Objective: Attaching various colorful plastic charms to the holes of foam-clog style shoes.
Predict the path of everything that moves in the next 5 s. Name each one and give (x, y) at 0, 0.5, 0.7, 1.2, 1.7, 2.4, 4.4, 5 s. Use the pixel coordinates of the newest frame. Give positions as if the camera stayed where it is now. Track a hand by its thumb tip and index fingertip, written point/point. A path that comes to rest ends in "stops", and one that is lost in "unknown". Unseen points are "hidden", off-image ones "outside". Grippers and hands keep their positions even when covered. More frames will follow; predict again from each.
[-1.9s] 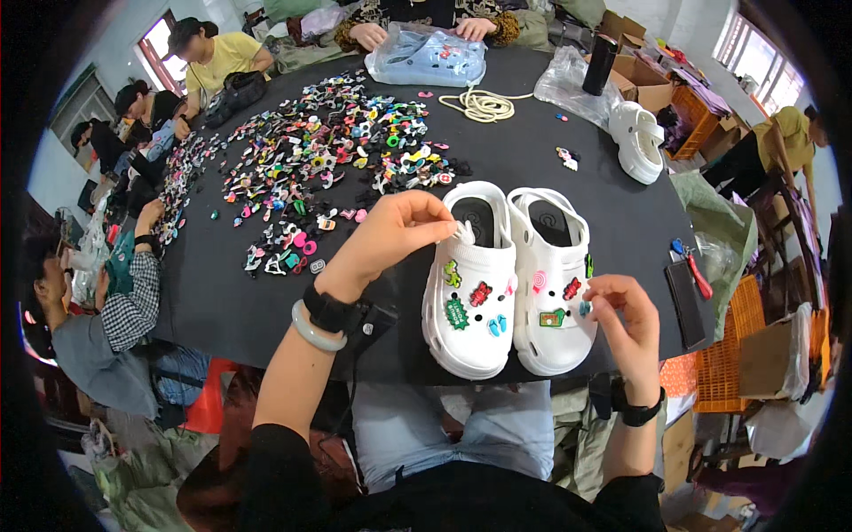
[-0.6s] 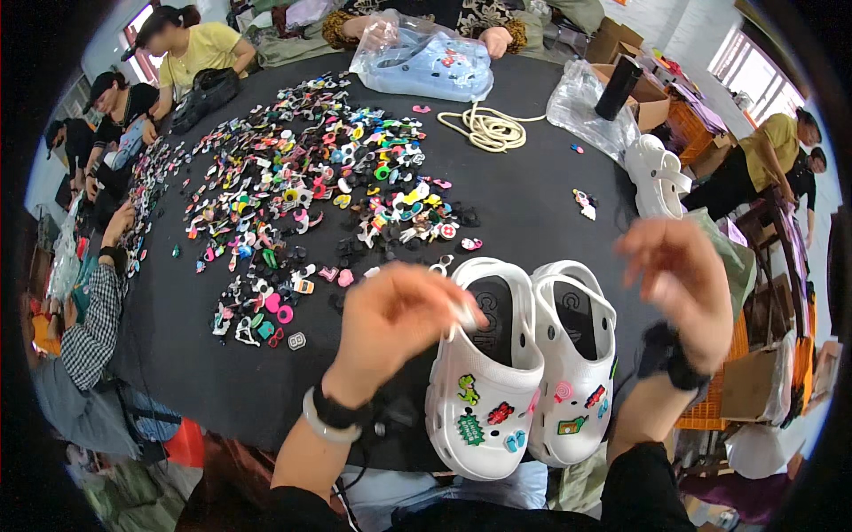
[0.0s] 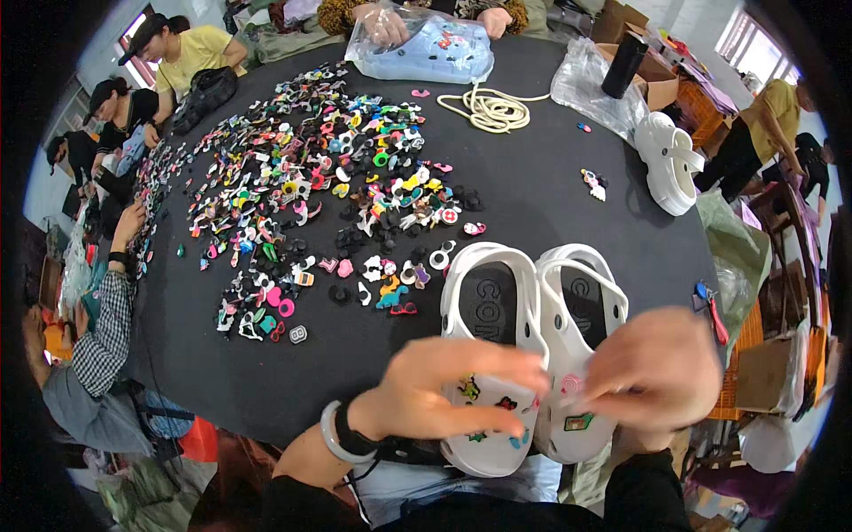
small white charm: (560, 257) (594, 239) (587, 240) hidden hidden hidden (596, 238) hidden
small white charm: hidden hidden hidden hidden hidden (436, 217) (613, 244) hidden
left hand: (518, 408)/(525, 375) (393, 234)/(398, 223) (388, 235)/(392, 223) (400, 240)/(403, 211) (399, 234)/(399, 210) (419, 230)/(422, 219) (367, 238)/(365, 206) (360, 237)/(356, 213)
right hand: (600, 391)/(603, 376) (602, 236)/(597, 230) (596, 239)/(592, 234) (603, 253)/(587, 230) (595, 264)/(573, 251) (582, 242)/(566, 217) (663, 182)/(654, 186) (571, 204)/(552, 207)

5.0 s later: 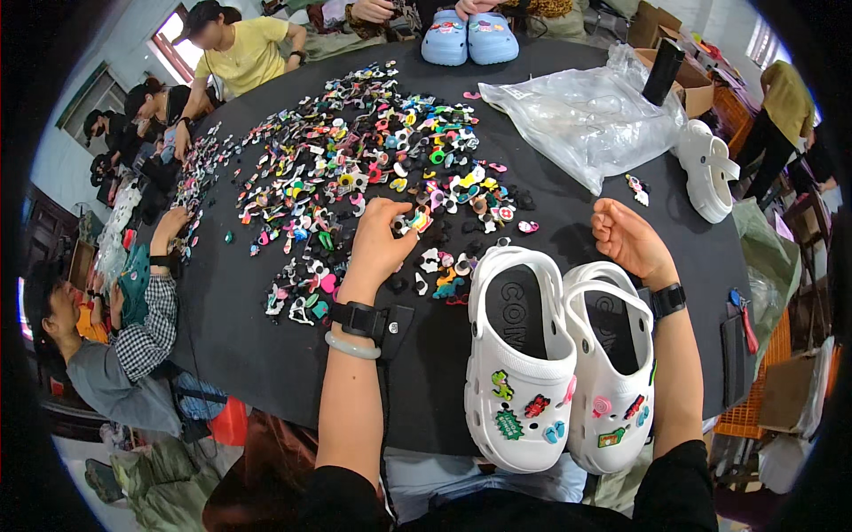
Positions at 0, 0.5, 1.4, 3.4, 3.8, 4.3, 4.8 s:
round yellow charm: hidden hidden hidden (366, 220) (394, 212) (410, 214) (413, 216)
left hand: (412, 231)/(409, 208) (391, 227)/(393, 218) (388, 218)/(390, 203) (357, 225)/(355, 197) (381, 212)/(372, 184) (394, 213)/(387, 187) (395, 214)/(390, 188)

